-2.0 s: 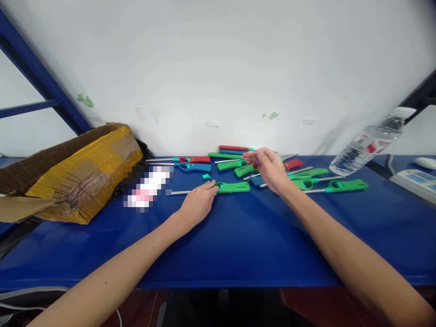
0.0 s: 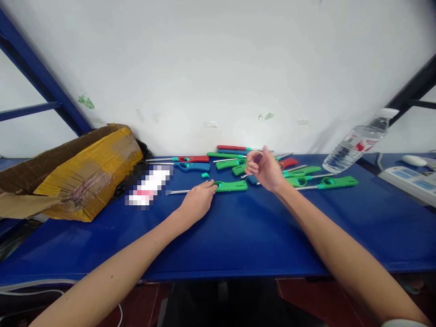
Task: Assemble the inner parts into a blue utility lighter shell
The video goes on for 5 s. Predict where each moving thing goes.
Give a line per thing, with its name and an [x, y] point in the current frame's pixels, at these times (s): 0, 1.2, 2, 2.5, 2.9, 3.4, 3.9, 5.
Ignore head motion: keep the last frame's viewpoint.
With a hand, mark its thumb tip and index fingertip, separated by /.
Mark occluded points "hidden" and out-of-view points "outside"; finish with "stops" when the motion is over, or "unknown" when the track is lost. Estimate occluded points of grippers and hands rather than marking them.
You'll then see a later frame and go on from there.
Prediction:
green utility lighter: [218, 186] [217, 187] [210, 176] [215, 180] [223, 176] [224, 180] [224, 187] [225, 185]
small screwdriver with purple and red handle: [253, 166] [259, 160] [235, 178] [229, 182] stops
left hand: [212, 191]/[219, 189] [212, 191]/[217, 190] [209, 181]/[210, 170] [214, 186]/[215, 173] [212, 185]/[213, 173] [212, 185]/[214, 178] [217, 192]/[210, 192] [221, 193]/[226, 182]
right hand: [261, 145]/[249, 160] [269, 140]/[262, 144] [239, 184]/[236, 180] [238, 183]/[236, 171] [247, 164]/[243, 167] [244, 165]/[245, 178] [243, 175]/[250, 179] [240, 175]/[243, 181]

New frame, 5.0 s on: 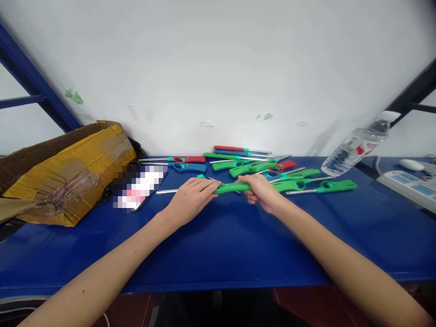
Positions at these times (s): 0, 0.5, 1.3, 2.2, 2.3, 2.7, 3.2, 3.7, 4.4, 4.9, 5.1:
green utility lighter: [221, 188] [215, 193] [214, 188] [216, 199] [216, 198] [221, 176] [192, 164] [169, 171] [173, 175] stops
smartphone with lit screen: [140, 187] [140, 187] [140, 187] [140, 187] [140, 187] [140, 187] [137, 195] [119, 203] stops
left hand: [216, 196]/[222, 185] [217, 199]/[218, 191] [214, 198]/[217, 182] [215, 199]/[219, 189] [215, 200]/[219, 188] [174, 168]/[164, 151] [159, 181]/[141, 171] [169, 179]/[160, 161] [178, 180]/[175, 168] stops
right hand: [237, 177]/[239, 184] [232, 179]/[238, 190] [233, 181]/[229, 186] [224, 203]/[218, 204] [222, 200]/[219, 203] [226, 183]/[226, 183] [203, 167]/[202, 164] [178, 172]/[176, 169] [199, 173]/[198, 166] [198, 168]/[198, 162] [199, 169]/[197, 161]

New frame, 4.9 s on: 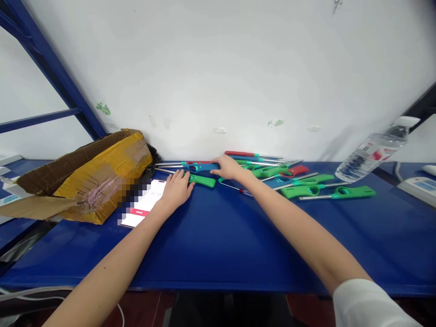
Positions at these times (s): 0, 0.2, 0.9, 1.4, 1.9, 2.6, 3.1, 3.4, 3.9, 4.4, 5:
blue utility lighter: [195, 167] [196, 168] [217, 163] [252, 161] [262, 170] [261, 172] [261, 172] [261, 172] [257, 174] [260, 174] [244, 182]
small teal plastic collar: [221, 180] [221, 180] [221, 180] [221, 180] [228, 178] [208, 174] [206, 176] [207, 177] [211, 182] [210, 182] [217, 189]
left hand: [193, 183]/[189, 173] [193, 182]/[189, 171] [190, 182]/[181, 174] [224, 205]/[226, 193] [225, 180]/[224, 177] [202, 172]/[205, 169] [204, 180]/[202, 173] [205, 181]/[204, 178] [210, 186]/[209, 182] [211, 186]/[210, 181] [216, 192]/[217, 193]
right hand: [211, 172]/[210, 166] [212, 173]/[210, 165] [239, 167]/[238, 159] [273, 166]/[274, 162] [281, 163]/[283, 162] [281, 164]/[283, 163] [284, 165]/[285, 163] [283, 165]/[285, 164] [281, 166]/[281, 163] [281, 164]/[282, 164] [269, 169]/[265, 166]

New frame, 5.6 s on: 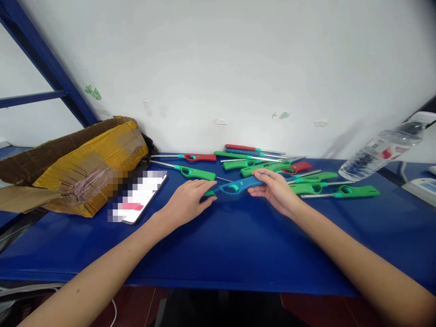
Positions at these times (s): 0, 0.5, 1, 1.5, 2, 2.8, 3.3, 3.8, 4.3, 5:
blue utility lighter: [231, 188] [225, 208] [221, 202] stops
small screwdriver with purple and red handle: [230, 181] [230, 181] [230, 181] [230, 181] [262, 158] [275, 167] [270, 175] stops
left hand: [215, 198]/[218, 184] [215, 208]/[220, 204] [213, 190]/[199, 201] [209, 192]/[219, 194] [207, 193]/[225, 199] [226, 210]/[228, 190] [222, 207]/[226, 192] stops
right hand: [252, 173]/[254, 174] [249, 197]/[246, 200] [247, 199]/[241, 200] [243, 183]/[243, 181] [263, 162]/[262, 162] [280, 154]/[271, 155] [270, 163]/[262, 163] [266, 169]/[258, 171] [269, 164]/[258, 178] [275, 156]/[262, 167]

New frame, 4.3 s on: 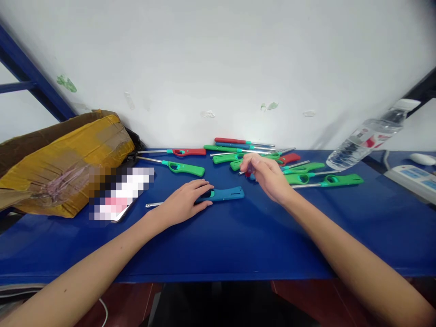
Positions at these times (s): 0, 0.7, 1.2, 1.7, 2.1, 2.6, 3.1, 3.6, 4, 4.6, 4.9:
right hand: [252, 156]/[243, 170] [258, 147]/[247, 159] [255, 147]/[249, 165] [255, 146]/[251, 165] [257, 150]/[255, 161] [258, 149]/[254, 159] [261, 151]/[256, 160] [247, 146]/[245, 159] [263, 137]/[256, 161] [255, 139]/[251, 158] [249, 141]/[253, 163]

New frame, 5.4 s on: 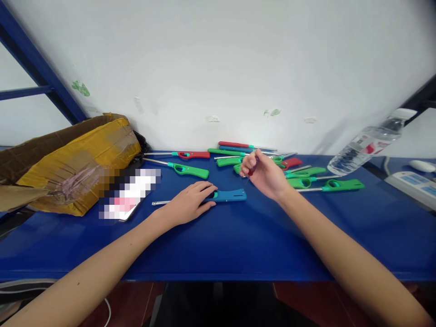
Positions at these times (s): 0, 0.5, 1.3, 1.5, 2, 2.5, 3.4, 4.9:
small screwdriver with purple and red handle: [251, 172] [251, 171] [252, 170] [255, 168] stops
left hand: [214, 203]/[219, 190] [215, 203]/[220, 190] [215, 200]/[220, 187] [217, 197]/[222, 184] [219, 193]/[223, 182] [218, 194]/[222, 182] [219, 193]/[222, 181] [218, 197]/[220, 184]
right hand: [255, 147]/[256, 165] [255, 148]/[256, 164] [258, 146]/[253, 160] [263, 141]/[257, 164] [259, 137]/[257, 158] [255, 141]/[254, 156] [261, 140]/[260, 152] [257, 142]/[258, 154]

